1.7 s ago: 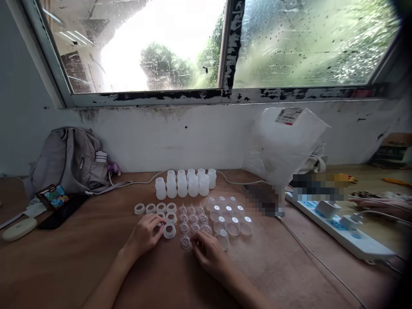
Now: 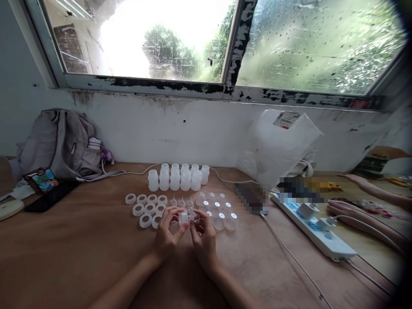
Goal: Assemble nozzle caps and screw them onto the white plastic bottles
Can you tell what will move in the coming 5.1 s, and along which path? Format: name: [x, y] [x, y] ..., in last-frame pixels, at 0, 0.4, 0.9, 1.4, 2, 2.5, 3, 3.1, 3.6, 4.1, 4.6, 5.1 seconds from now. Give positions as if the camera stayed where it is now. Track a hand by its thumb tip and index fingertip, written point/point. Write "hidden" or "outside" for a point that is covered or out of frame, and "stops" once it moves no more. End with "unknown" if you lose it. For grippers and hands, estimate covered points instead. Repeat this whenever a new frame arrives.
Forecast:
white screw ring: [183, 220] [184, 218] [186, 225] [187, 226] [185, 223] [186, 223] [185, 224] [185, 224] [186, 224] [186, 224] [186, 226] [185, 229]
clear silicone nozzle: [192, 218] [186, 217] [190, 224] [188, 224] [186, 222] [186, 221] [185, 222] [185, 222] [186, 222] [186, 223] [186, 224] [186, 226]
left hand: [185, 223]/[185, 211] [187, 223]/[186, 214] [186, 220]/[188, 216] [185, 220]/[189, 219] [184, 228]/[188, 219] [185, 228]/[188, 218] [184, 229]/[187, 218] [183, 229]/[187, 219] [184, 230]/[187, 221] [184, 229]/[185, 219] [184, 223]/[184, 222] [184, 223]/[181, 228]
right hand: [194, 223]/[194, 212] [187, 236]/[187, 214] [192, 223]/[191, 217] [190, 221]/[192, 222] [189, 226]/[188, 220] [189, 227]/[187, 220] [189, 228]/[187, 220] [188, 228]/[187, 221] [189, 229]/[187, 223] [189, 227]/[187, 221] [190, 222]/[187, 224] [188, 223]/[188, 230]

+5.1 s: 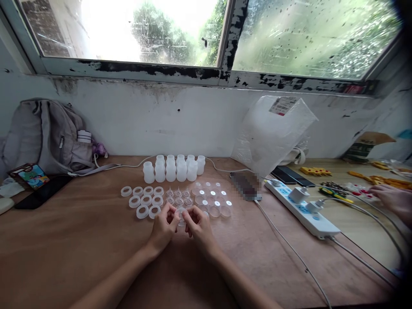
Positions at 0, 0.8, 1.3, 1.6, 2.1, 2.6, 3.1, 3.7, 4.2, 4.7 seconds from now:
white screw ring: [182, 218] [181, 222] [182, 215] [182, 215] [182, 215] [181, 217] [177, 214] [177, 213] [176, 212] [173, 214]
left hand: [180, 213]/[178, 217] [181, 215]/[179, 220] [182, 214]/[182, 215] [182, 215]/[183, 216] [181, 217]/[181, 214] [181, 216]/[180, 217] [174, 208]/[183, 206] [180, 209]/[181, 207] [166, 198]/[165, 190] [153, 170]/[146, 166]

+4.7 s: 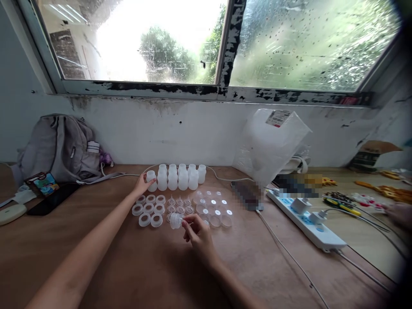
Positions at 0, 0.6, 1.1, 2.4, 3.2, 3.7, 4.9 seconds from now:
white screw ring: [174, 221] [189, 218] [191, 219] [192, 225] [189, 225] [185, 223] [193, 229]
clear silicone nozzle: [180, 221] [194, 217] [195, 217] [196, 223] [193, 223] [188, 219] [195, 226]
white plastic bottle: [151, 181] [163, 208] [179, 225] [182, 230] [179, 231] [173, 246] [186, 239]
left hand: [156, 179]/[149, 174] [166, 204]/[164, 198] [183, 230]/[183, 219] [187, 238]/[187, 222] [185, 238]/[185, 222] [180, 231]/[189, 235] [195, 245]/[194, 232]
right hand: [184, 221]/[184, 222] [200, 214]/[199, 217] [197, 213]/[197, 216] [197, 217]/[202, 227] [193, 219]/[201, 232] [186, 229]/[182, 219] [183, 230]/[184, 225]

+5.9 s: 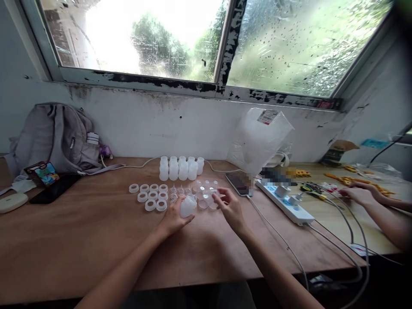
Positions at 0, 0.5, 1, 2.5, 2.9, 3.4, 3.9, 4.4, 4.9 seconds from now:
white screw ring: [191, 202] [194, 199] [194, 200] [197, 213] [197, 213] [163, 163] [153, 161] [155, 161] [157, 160]
clear silicone nozzle: [192, 198] [198, 196] [197, 197] [201, 215] [202, 214] [162, 158] [153, 157] [155, 157] [156, 157]
white plastic bottle: [187, 208] [189, 207] [189, 208] [187, 216] [187, 215] [161, 172] [152, 168] [155, 169] [157, 168]
clear dome cap: [214, 200] [200, 195] [197, 197] [203, 217] [202, 215] [162, 159] [152, 158] [154, 158] [156, 157]
left hand: [193, 216]/[189, 199] [193, 217]/[190, 200] [194, 218]/[190, 202] [191, 231]/[192, 212] [189, 227]/[190, 210] [168, 179]/[159, 171] [157, 171]/[151, 165] [156, 174]/[150, 162] [166, 210]/[163, 210]
right hand: [214, 195]/[215, 191] [203, 193]/[201, 189] [200, 195]/[197, 191] [195, 200]/[195, 212] [197, 197]/[193, 210] [194, 201]/[188, 210] [189, 204]/[187, 213] [190, 203]/[192, 213] [194, 206]/[194, 198]

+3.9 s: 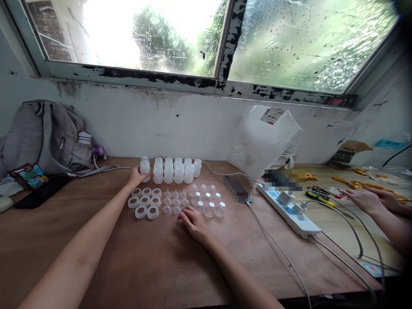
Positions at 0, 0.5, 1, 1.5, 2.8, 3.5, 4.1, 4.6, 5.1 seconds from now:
white screw ring: [153, 212] [153, 212] [154, 212] [176, 210] [179, 212] [180, 213] [180, 213] [179, 216] [180, 218]
clear silicone nozzle: hidden [186, 208] [187, 210] [184, 209] [181, 211] [180, 211] stops
left hand: [150, 174]/[145, 167] [149, 177]/[143, 164] [156, 218]/[153, 218] [182, 212]/[180, 205] [182, 218]/[179, 208] [180, 215]/[181, 210] [179, 219]/[180, 211] [177, 219]/[179, 214] [179, 213]/[180, 214]
right hand: [181, 213]/[179, 222] [182, 212]/[185, 222] [187, 214]/[188, 204] [186, 212]/[186, 207] [184, 213]/[186, 207] [180, 213]/[183, 211] [180, 216]/[182, 211] [181, 219]/[181, 215] [182, 213]/[180, 215]

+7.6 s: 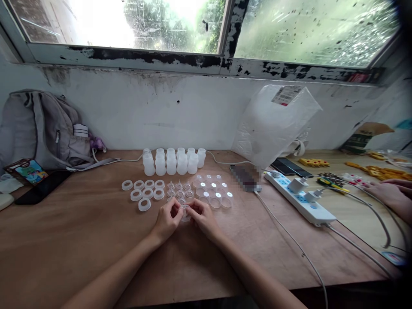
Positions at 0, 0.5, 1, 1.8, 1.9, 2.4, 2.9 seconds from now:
white screw ring: [185, 215] [184, 214] [183, 209] [181, 208] [181, 210] [175, 211] [179, 211]
left hand: [184, 209]/[181, 213] [183, 209]/[181, 210] [180, 213]/[183, 206] [186, 216]/[183, 198] [188, 215]/[185, 201] [182, 206]/[181, 205] [182, 205]/[182, 207]

